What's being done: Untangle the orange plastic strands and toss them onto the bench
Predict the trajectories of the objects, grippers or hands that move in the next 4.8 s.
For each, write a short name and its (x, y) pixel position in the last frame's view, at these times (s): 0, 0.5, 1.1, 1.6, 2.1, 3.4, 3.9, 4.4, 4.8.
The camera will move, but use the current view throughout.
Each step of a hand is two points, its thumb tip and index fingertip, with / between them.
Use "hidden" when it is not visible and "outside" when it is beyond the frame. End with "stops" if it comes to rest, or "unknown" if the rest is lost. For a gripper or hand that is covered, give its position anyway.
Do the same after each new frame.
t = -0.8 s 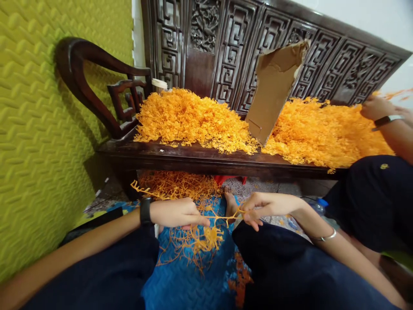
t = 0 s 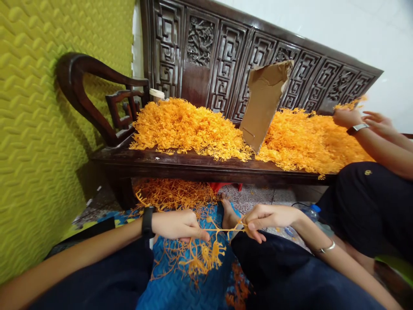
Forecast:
branched orange plastic strand: (212, 234) (208, 230) (200, 202) (198, 205) (197, 198) (205, 199) (199, 209) (202, 198) (202, 217)
left hand: (211, 239)/(181, 240) (213, 232)/(183, 238) (195, 202)/(171, 220) (195, 204)/(171, 221) (192, 196)/(170, 221) (199, 208)/(178, 227) (197, 207)/(172, 228) (205, 198)/(188, 221) (194, 216)/(169, 233)
right hand: (251, 228)/(262, 245) (248, 221)/(261, 235) (260, 196)/(252, 205) (247, 195)/(238, 182) (248, 143)/(241, 135) (224, 201)/(230, 214) (246, 201)/(255, 217) (207, 220)/(200, 227) (218, 225)/(226, 239)

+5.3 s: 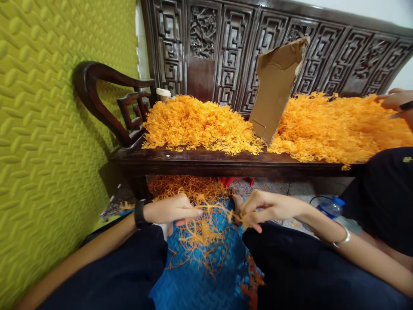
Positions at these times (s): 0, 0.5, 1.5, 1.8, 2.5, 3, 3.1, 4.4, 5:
branched orange plastic strand: (210, 214) (210, 176) (207, 170) (209, 175) (211, 179) (209, 182) (209, 182) (213, 159) (191, 162)
left hand: (200, 212)/(175, 227) (202, 178)/(193, 200) (204, 172)/(195, 192) (204, 175)/(196, 192) (212, 188)/(196, 204) (211, 191)/(195, 209) (211, 193)/(195, 210) (214, 172)/(200, 192) (198, 175)/(182, 199)
right hand: (251, 220)/(264, 234) (248, 164)/(238, 149) (213, 179)/(205, 171) (226, 191)/(216, 183) (233, 181)/(223, 178) (232, 189)/(223, 189) (232, 190)/(224, 192) (245, 147)/(237, 144) (242, 127)/(238, 124)

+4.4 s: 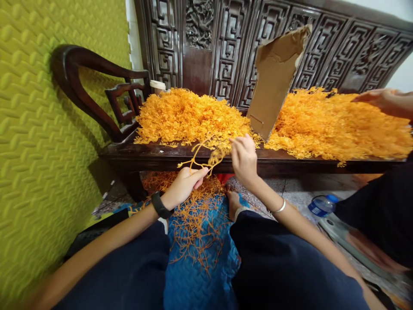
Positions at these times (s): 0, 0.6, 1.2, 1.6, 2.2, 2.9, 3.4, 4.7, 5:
branched orange plastic strand: (206, 155) (183, 158) (193, 177) (191, 180) (195, 183) (195, 188) (197, 176) (190, 171) (190, 171)
left hand: (207, 169)/(193, 190) (190, 172)/(173, 197) (190, 183)/(164, 204) (187, 187)/(160, 207) (192, 187)/(166, 208) (192, 189)/(169, 211) (198, 187)/(176, 209) (190, 184)/(168, 207) (188, 184)/(166, 207)
right hand: (241, 143)/(232, 139) (238, 122)/(234, 118) (229, 138)/(232, 117) (221, 123)/(217, 127) (194, 165)/(204, 189) (198, 182)/(215, 199) (217, 164)/(226, 177) (223, 120)/(223, 133) (201, 143)/(207, 168)

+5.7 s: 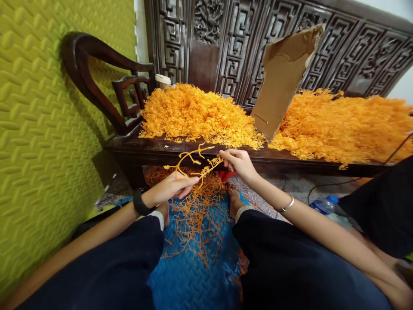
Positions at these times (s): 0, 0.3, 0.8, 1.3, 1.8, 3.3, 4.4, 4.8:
branched orange plastic strand: (200, 165) (200, 159) (196, 160) (195, 164) (194, 170) (196, 148) (178, 152) (182, 155)
left hand: (199, 180)/(180, 201) (202, 172)/(187, 191) (197, 176)/(178, 197) (198, 179)/(177, 201) (195, 178)/(171, 199) (202, 154)/(194, 173) (188, 158)/(177, 180) (190, 163)/(177, 184)
right hand: (221, 151)/(220, 160) (226, 145)/(226, 156) (239, 135)/(241, 130) (234, 128)/(240, 116) (213, 164)/(201, 161) (221, 124)/(220, 125) (235, 129)/(238, 111) (228, 131)/(227, 125)

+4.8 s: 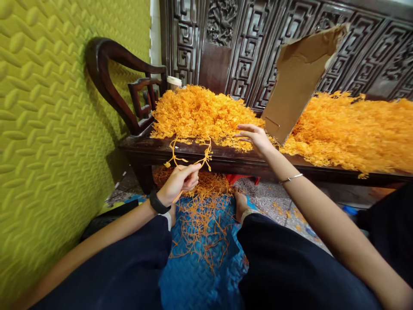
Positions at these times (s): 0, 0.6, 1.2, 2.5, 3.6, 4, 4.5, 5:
branched orange plastic strand: (194, 157) (207, 163) (212, 166) (206, 160) (226, 174) (232, 179) hidden hidden
left hand: (202, 165)/(188, 186) (212, 177)/(193, 195) (215, 180)/(201, 201) (211, 174)/(199, 196) (216, 189)/(223, 179) (217, 190)/(224, 180) (209, 175)/(208, 162) (202, 195)/(191, 190)
right hand: (240, 134)/(239, 128) (225, 176)/(218, 170) (233, 171)/(229, 167) (252, 142)/(264, 119) (240, 152)/(239, 158) (252, 148)/(250, 154) (242, 171)/(239, 156) (382, 258)/(356, 235)

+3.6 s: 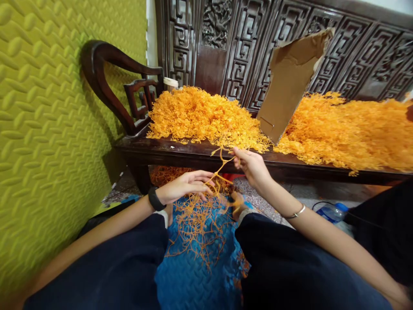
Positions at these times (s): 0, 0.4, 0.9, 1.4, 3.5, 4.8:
left hand: (209, 187)/(217, 177) (210, 188)/(217, 177) (204, 173)/(202, 161) (195, 192)/(185, 188) (332, 132)/(330, 141) unknown
right hand: (232, 150)/(232, 156) (244, 147)/(242, 153) (235, 169)/(233, 154) (359, 246)/(338, 226) unknown

